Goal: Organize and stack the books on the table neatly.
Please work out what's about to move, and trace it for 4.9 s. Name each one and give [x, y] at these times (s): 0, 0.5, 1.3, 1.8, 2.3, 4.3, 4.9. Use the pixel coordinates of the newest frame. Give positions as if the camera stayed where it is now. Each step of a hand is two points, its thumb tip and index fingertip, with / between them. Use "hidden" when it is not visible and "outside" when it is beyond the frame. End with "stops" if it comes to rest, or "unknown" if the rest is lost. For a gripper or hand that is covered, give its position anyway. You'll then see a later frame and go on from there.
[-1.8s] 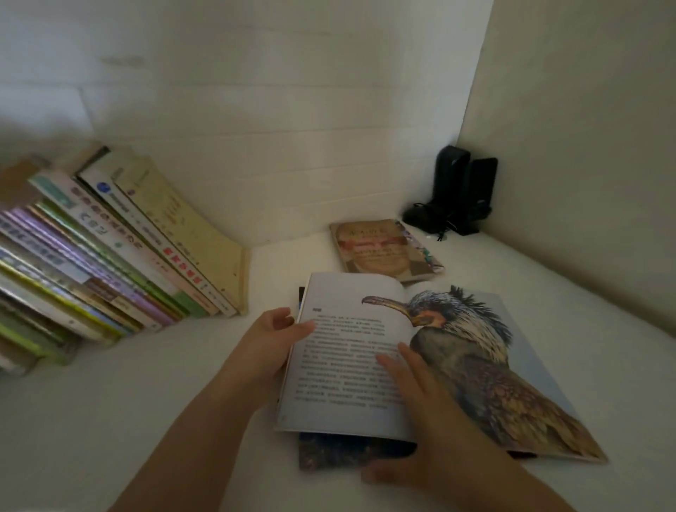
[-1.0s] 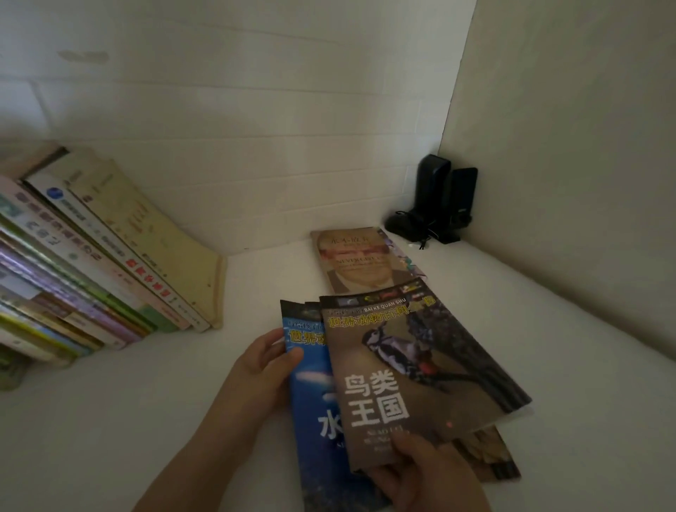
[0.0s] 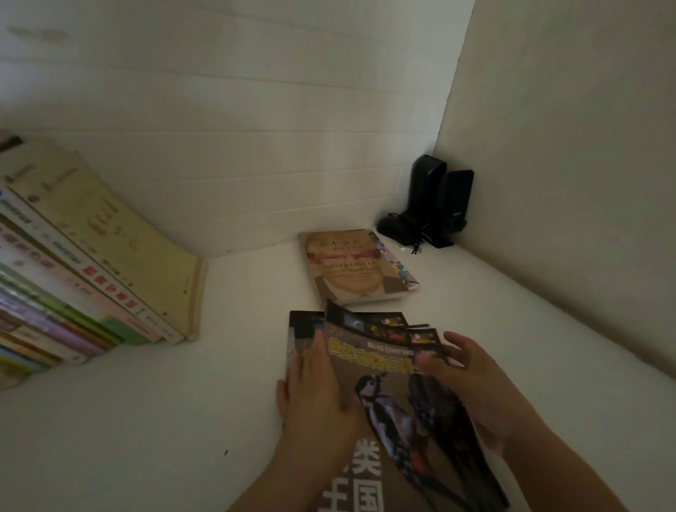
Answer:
brown bird book with woodpecker cover: [401, 428] [478, 380] [416, 413] [407, 391] [516, 378] [287, 388] [235, 349]
blue aquatic animals book: [410, 342] [428, 297] [343, 349] [356, 299] [473, 359] hidden hidden
brown bird book with woodpecker cover: [306, 338] [353, 419] [311, 424] [341, 319] [456, 380] hidden hidden
dark book with lion cover: hidden [295, 475] hidden hidden [361, 421] hidden hidden
left hand: [362, 376]/[317, 316] [344, 338]/[320, 315] [320, 357]/[303, 308] [337, 318]/[345, 287] [335, 366]/[310, 334] [239, 388]/[217, 368] [316, 268]/[304, 258]
right hand: [412, 354]/[434, 326] [515, 323]/[505, 314] [444, 344]/[438, 328] [454, 329]/[440, 305] [500, 328]/[477, 322] [317, 415]/[334, 412] [379, 276]/[398, 277]

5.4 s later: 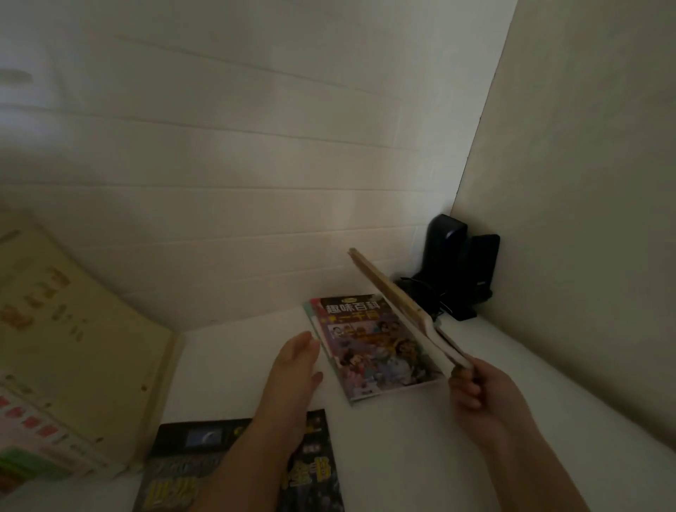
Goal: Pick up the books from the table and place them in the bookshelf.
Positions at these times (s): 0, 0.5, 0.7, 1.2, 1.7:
tan book with portrait cover: [407, 309] [381, 340] [376, 339] [395, 350] [420, 381]
colorful cartoon book with red spine: [372, 346] [372, 346] [372, 346] [369, 353] [358, 378]
thin book with teal spine: [320, 336] [320, 336] [320, 336] [363, 363] [337, 352]
left hand: [315, 336]/[322, 332] [310, 332]/[313, 336] [312, 324]/[313, 333] [364, 335]/[350, 314] [393, 480]/[360, 303]
right hand: [454, 353]/[459, 359] [424, 346]/[427, 354] [405, 347]/[417, 349] [429, 374]/[413, 370] [431, 427]/[417, 408]

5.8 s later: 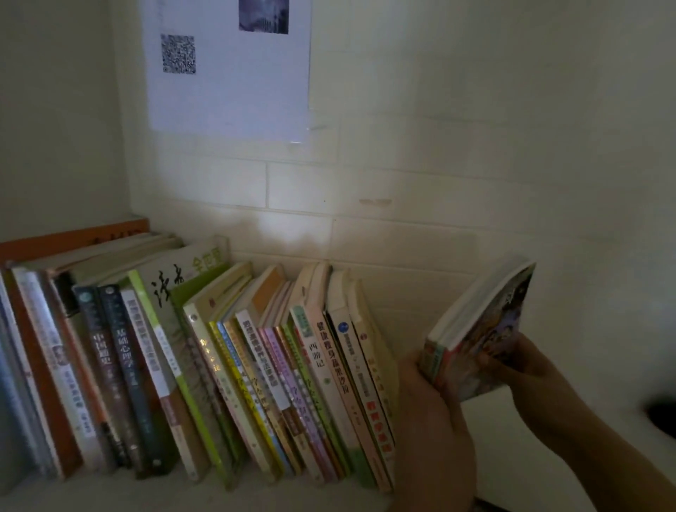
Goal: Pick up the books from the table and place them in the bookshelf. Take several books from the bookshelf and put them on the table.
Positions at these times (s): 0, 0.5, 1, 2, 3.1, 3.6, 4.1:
tan book with portrait cover: hidden hidden [405, 362] [396, 377] [412, 404] stops
colorful cartoon book with red spine: hidden hidden [438, 367] [410, 370] [435, 418] stops
thin book with teal spine: hidden hidden [436, 372] [404, 374] [423, 408] stops
pale yellow Chinese textbook: [378, 364] [378, 364] [378, 364] [378, 364] [380, 414] [444, 511] outside

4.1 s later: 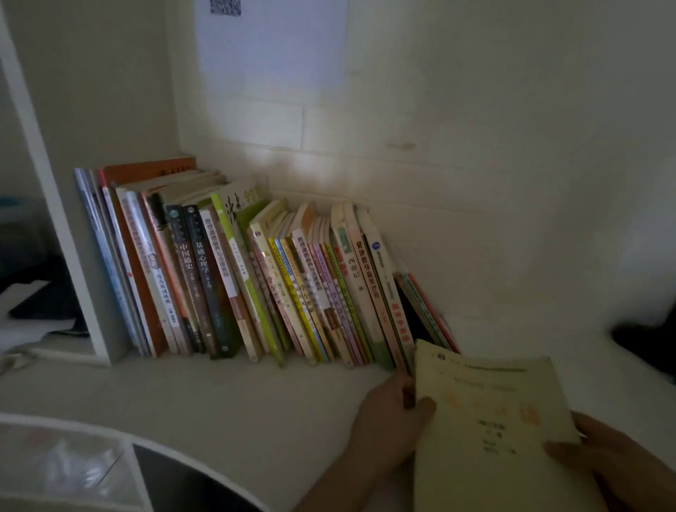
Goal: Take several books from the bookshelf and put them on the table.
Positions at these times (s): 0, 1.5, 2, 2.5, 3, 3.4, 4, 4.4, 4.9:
tan book with portrait cover: [423, 327] [423, 327] [423, 327] [423, 327] [423, 327] [423, 327] [423, 327] [412, 322] [396, 273]
colorful cartoon book with red spine: [450, 322] [450, 322] [450, 322] [450, 322] [450, 322] [450, 322] [450, 322] [418, 302] [426, 281]
thin book with teal spine: [432, 327] [432, 327] [432, 327] [432, 327] [432, 327] [432, 327] [432, 327] [420, 322] [423, 286]
pale yellow Chinese textbook: [496, 438] [435, 462] stops
white education textbook with red mark: [389, 290] [401, 300] [395, 294] [443, 368] [520, 488] outside outside [497, 453] [497, 453]
left hand: [435, 393]/[431, 393] [425, 306]/[383, 262] [399, 321]/[368, 259] unknown
right hand: [528, 495]/[518, 446] [419, 315]/[416, 299] [420, 371]/[417, 327] unknown

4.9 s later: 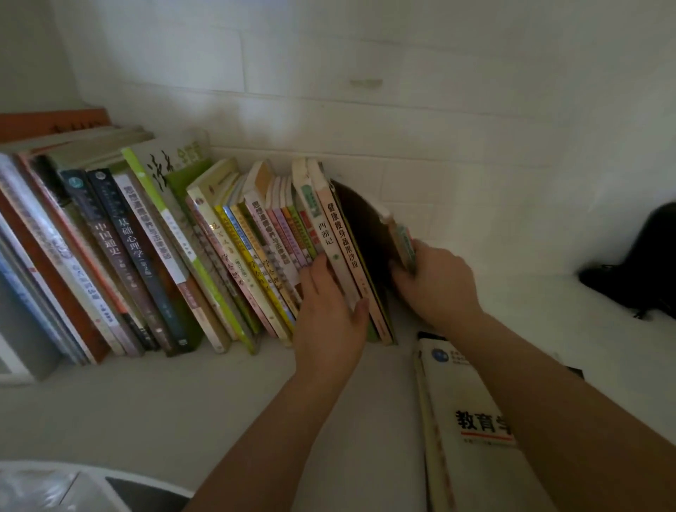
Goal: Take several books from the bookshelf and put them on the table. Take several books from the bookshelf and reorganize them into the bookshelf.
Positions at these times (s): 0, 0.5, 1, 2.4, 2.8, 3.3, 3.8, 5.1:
tan book with portrait cover: [372, 238] [370, 262] stops
colorful cartoon book with red spine: [407, 243] [384, 247] stops
thin book with teal spine: [402, 248] [376, 257] stops
pale yellow Chinese textbook: [429, 438] [429, 438] [429, 438] [429, 438] [427, 492] [387, 477] outside [451, 508]
white education textbook with red mark: [491, 433] [491, 433] [491, 433] [491, 433] outside [556, 486] [505, 420] [593, 472]
green insect book: [364, 269] [364, 269] [367, 245] [591, 372] [599, 389] [622, 381] [672, 383] [448, 490]
left hand: [365, 297]/[327, 251] [366, 282]/[322, 238] [361, 273]/[318, 239] [489, 402]/[423, 393] [493, 404]/[446, 359] [464, 384]/[437, 331] [397, 337]/[402, 322] [507, 402]/[492, 346]
right hand: [391, 255]/[400, 248] [373, 265]/[393, 259] [375, 256]/[368, 258] [649, 382]/[636, 351] [646, 414]/[635, 385] [673, 411]/[665, 381] outside [584, 429]/[580, 430]

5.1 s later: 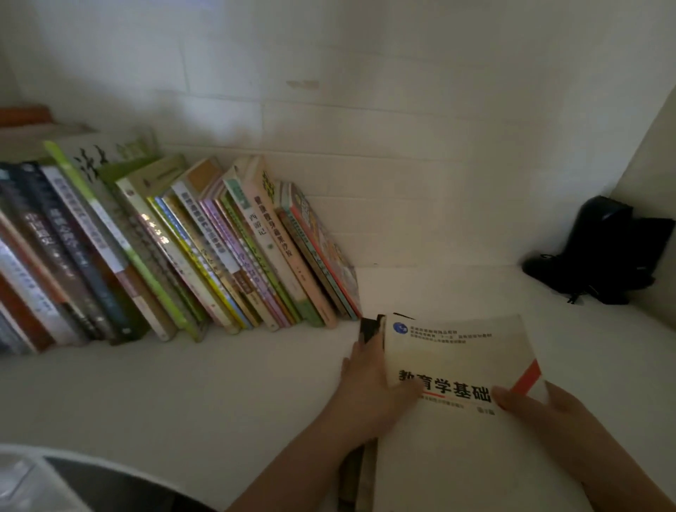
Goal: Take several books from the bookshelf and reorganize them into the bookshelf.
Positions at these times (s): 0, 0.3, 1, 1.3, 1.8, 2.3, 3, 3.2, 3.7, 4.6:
pale yellow Chinese textbook: [369, 470] [370, 460] [360, 418] [360, 418] hidden hidden hidden hidden hidden hidden
white education textbook with red mark: [470, 422] [447, 404] [431, 362] stops
white and green Journey to the West book: [270, 251] [270, 251] [270, 251] [258, 246] [268, 227] [241, 230] [252, 273] [251, 275] [249, 274] [172, 260]
peach salad recipe book: [288, 248] [288, 248] [288, 248] [266, 242] [287, 224] [239, 229] [261, 256] [291, 262] [249, 263] [207, 282]
left hand: [424, 374]/[415, 325] [421, 375]/[402, 325] [259, 263]/[260, 237] [261, 248]/[249, 202] [295, 238]/[261, 188] [279, 235]/[229, 180] [301, 285]/[247, 225] [281, 292]/[262, 250] [315, 293]/[274, 251] [238, 301]/[181, 249]
right hand: [488, 394]/[487, 396] [471, 386]/[473, 378] [294, 287]/[298, 249] [281, 264]/[302, 257] [305, 263]/[309, 266] [313, 264]/[327, 249] [275, 314]/[275, 255] [323, 284]/[308, 271] [269, 335]/[277, 260] [301, 269]/[296, 273]

